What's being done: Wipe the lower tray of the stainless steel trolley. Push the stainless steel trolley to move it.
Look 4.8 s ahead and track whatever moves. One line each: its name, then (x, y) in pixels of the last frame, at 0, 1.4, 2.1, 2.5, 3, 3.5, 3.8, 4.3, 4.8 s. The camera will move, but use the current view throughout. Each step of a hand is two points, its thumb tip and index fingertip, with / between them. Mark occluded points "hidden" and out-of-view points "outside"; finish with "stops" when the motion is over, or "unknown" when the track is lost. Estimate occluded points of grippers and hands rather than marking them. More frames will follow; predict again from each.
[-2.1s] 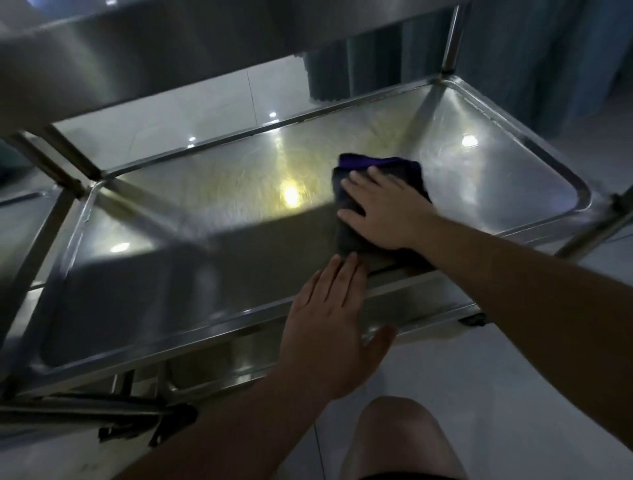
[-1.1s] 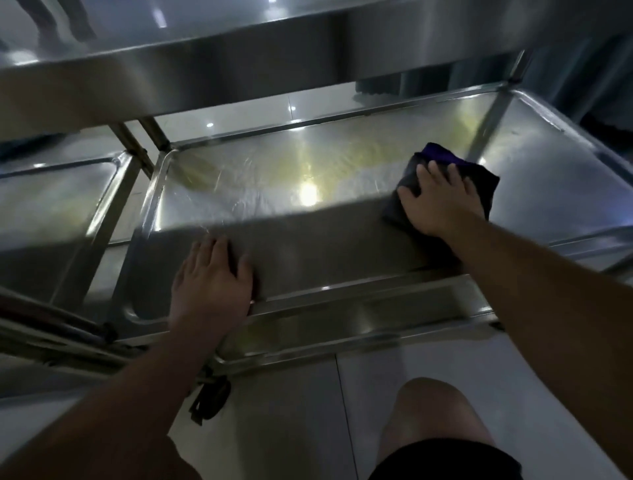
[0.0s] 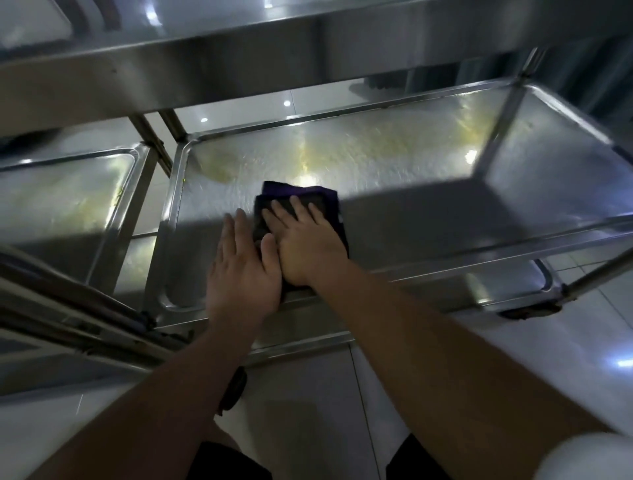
dark grey and purple cloth: (300, 226) (251, 262) (418, 375) hidden hidden hidden hidden hidden hidden
left hand: (269, 235)/(239, 212) (203, 251)/(196, 239) (264, 367)/(247, 320) unknown
right hand: (268, 240)/(271, 206) (234, 329)/(226, 255) (421, 380)/(415, 372) unknown

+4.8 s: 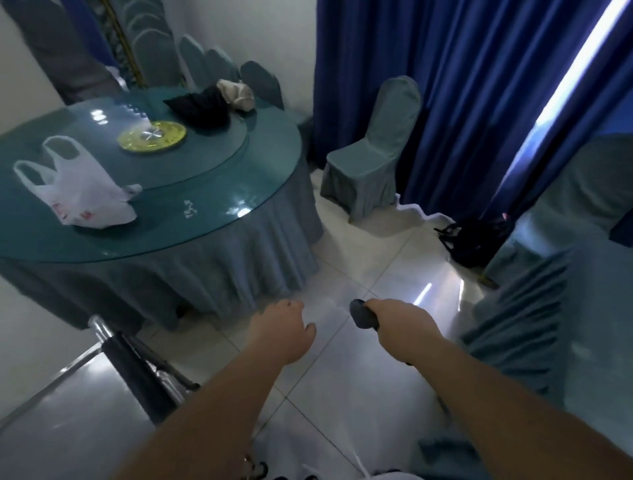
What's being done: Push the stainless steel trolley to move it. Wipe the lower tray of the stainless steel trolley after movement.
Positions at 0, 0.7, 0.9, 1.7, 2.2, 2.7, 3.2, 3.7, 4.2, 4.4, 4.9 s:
dark grey and purple cloth: (368, 316) (234, 226) (171, 237) outside outside outside outside outside (2, 387) (20, 394) (114, 397)
left hand: (311, 321)/(299, 305) (197, 258)/(186, 269) (133, 276)/(124, 289) outside (15, 430)/(34, 446) (57, 421)/(79, 438) (12, 376)/(41, 384) (13, 327)/(38, 331) (33, 331)/(54, 327) (63, 337)/(87, 334) (141, 360)/(163, 353)
right hand: (389, 326)/(371, 311) (243, 222)/(227, 225) (184, 234)/(166, 237) outside outside outside outside outside outside/(17, 391) outside/(28, 397) (109, 403)/(114, 403)

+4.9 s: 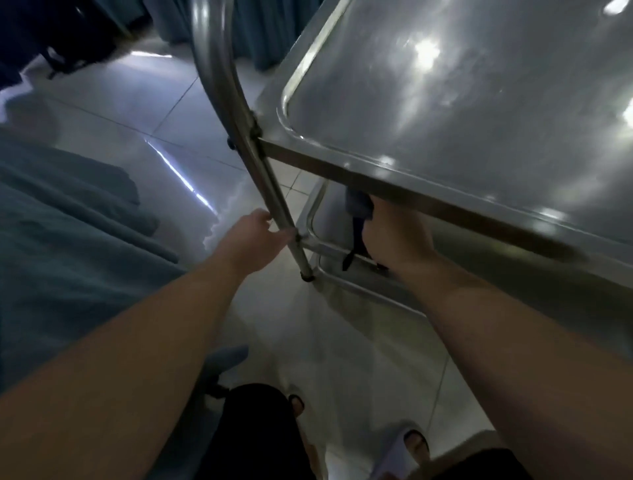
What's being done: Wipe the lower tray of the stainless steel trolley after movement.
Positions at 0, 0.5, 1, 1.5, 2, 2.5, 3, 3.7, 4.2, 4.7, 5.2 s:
dark grey and purple cloth: (360, 218) (325, 224) (436, 215) (398, 210) (356, 174) (364, 178) (336, 211) (387, 254) (485, 294) (586, 337) outside
left hand: (295, 226)/(276, 218) (289, 184)/(288, 196) (290, 191)/(287, 200) (290, 192)/(288, 203) (291, 194)/(288, 206) (293, 196)/(287, 210) (293, 193)/(292, 211) (293, 206)/(286, 203) (405, 282)/(403, 261) (484, 322)/(492, 298) (593, 387)/(615, 343)
right hand: (371, 215)/(368, 209) (299, 220)/(297, 206) (404, 210)/(427, 190) (370, 220)/(378, 188) (328, 175)/(344, 150) (337, 180)/(348, 154) (303, 217)/(313, 187) (361, 274)/(360, 244) (455, 311)/(459, 276) (552, 352)/(558, 316) outside

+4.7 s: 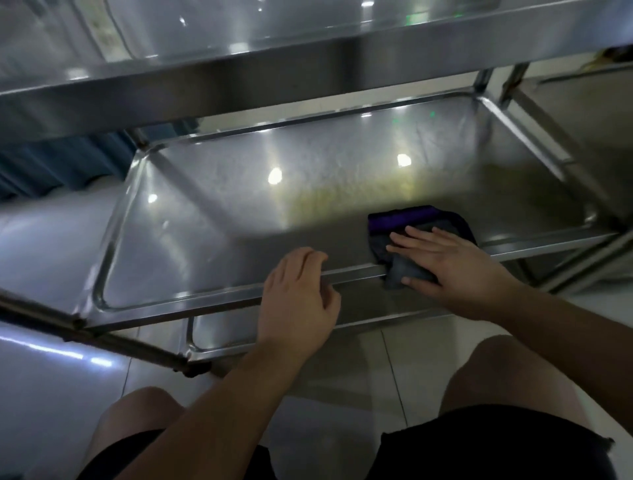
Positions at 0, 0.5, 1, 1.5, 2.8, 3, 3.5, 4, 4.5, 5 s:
dark grey and purple cloth: (417, 242) (543, 234) (558, 207) (482, 198) (460, 194) (479, 166) (508, 172) (416, 200) (277, 218) (367, 183)
left hand: (329, 287)/(322, 258) (454, 285)/(440, 233) (455, 295)/(441, 232) (437, 306)/(429, 245) (439, 306)/(430, 241) (445, 301)/(436, 233) (285, 248)/(284, 238) (226, 249)/(219, 235) (222, 245)/(218, 230) (226, 246)/(220, 228)
right hand: (403, 276)/(389, 240) (524, 247)/(516, 216) (518, 201)/(532, 178) (460, 217)/(450, 186) (433, 203)/(430, 174) (444, 162)/(459, 144) (466, 165)/(486, 150) (384, 212)/(390, 182) (245, 241)/(248, 210) (326, 179)/(354, 162)

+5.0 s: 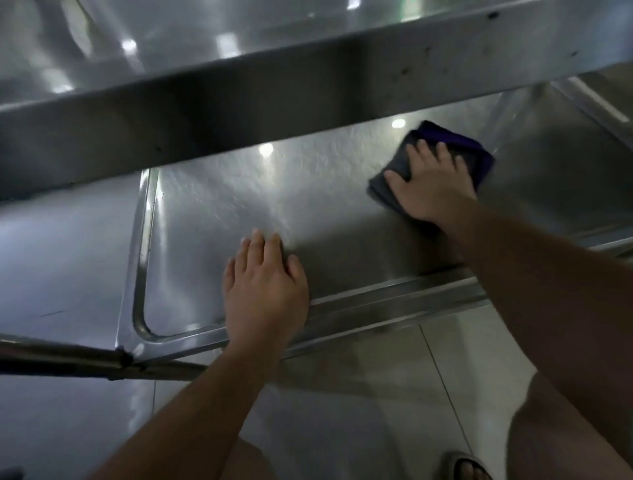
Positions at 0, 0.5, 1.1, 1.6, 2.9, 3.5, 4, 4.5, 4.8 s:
dark grey and purple cloth: (431, 170) (317, 213) (472, 249) (474, 277) (243, 312) (317, 325) (234, 329) (246, 276) (246, 343)
left hand: (289, 255)/(272, 233) (286, 246)/(252, 215) (306, 248)/(279, 224) (349, 285)/(334, 259) (224, 390)/(218, 398) (203, 356)/(203, 367) (205, 363)/(205, 372) stops
right hand: (388, 169)/(410, 146) (288, 241)/(278, 201) (456, 301)/(423, 226) (471, 311)/(463, 273) (227, 306)/(235, 294) (305, 351)/(301, 322) (217, 355)/(211, 326) (221, 290)/(228, 265) (236, 368)/(226, 342)

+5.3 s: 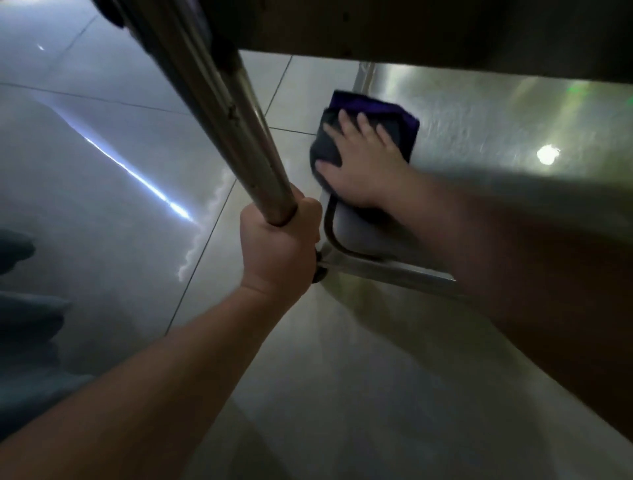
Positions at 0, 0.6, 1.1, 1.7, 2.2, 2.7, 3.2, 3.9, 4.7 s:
dark grey and purple cloth: (364, 144) (409, 250) (537, 280) outside outside outside outside outside outside
left hand: (316, 210)/(311, 226) (311, 205)/(312, 217) (349, 325)/(323, 331) (604, 371)/outside outside outside outside outside outside
right hand: (319, 159)/(328, 123) (386, 291)/(369, 240) (502, 331)/(493, 267) outside outside outside outside outside outside

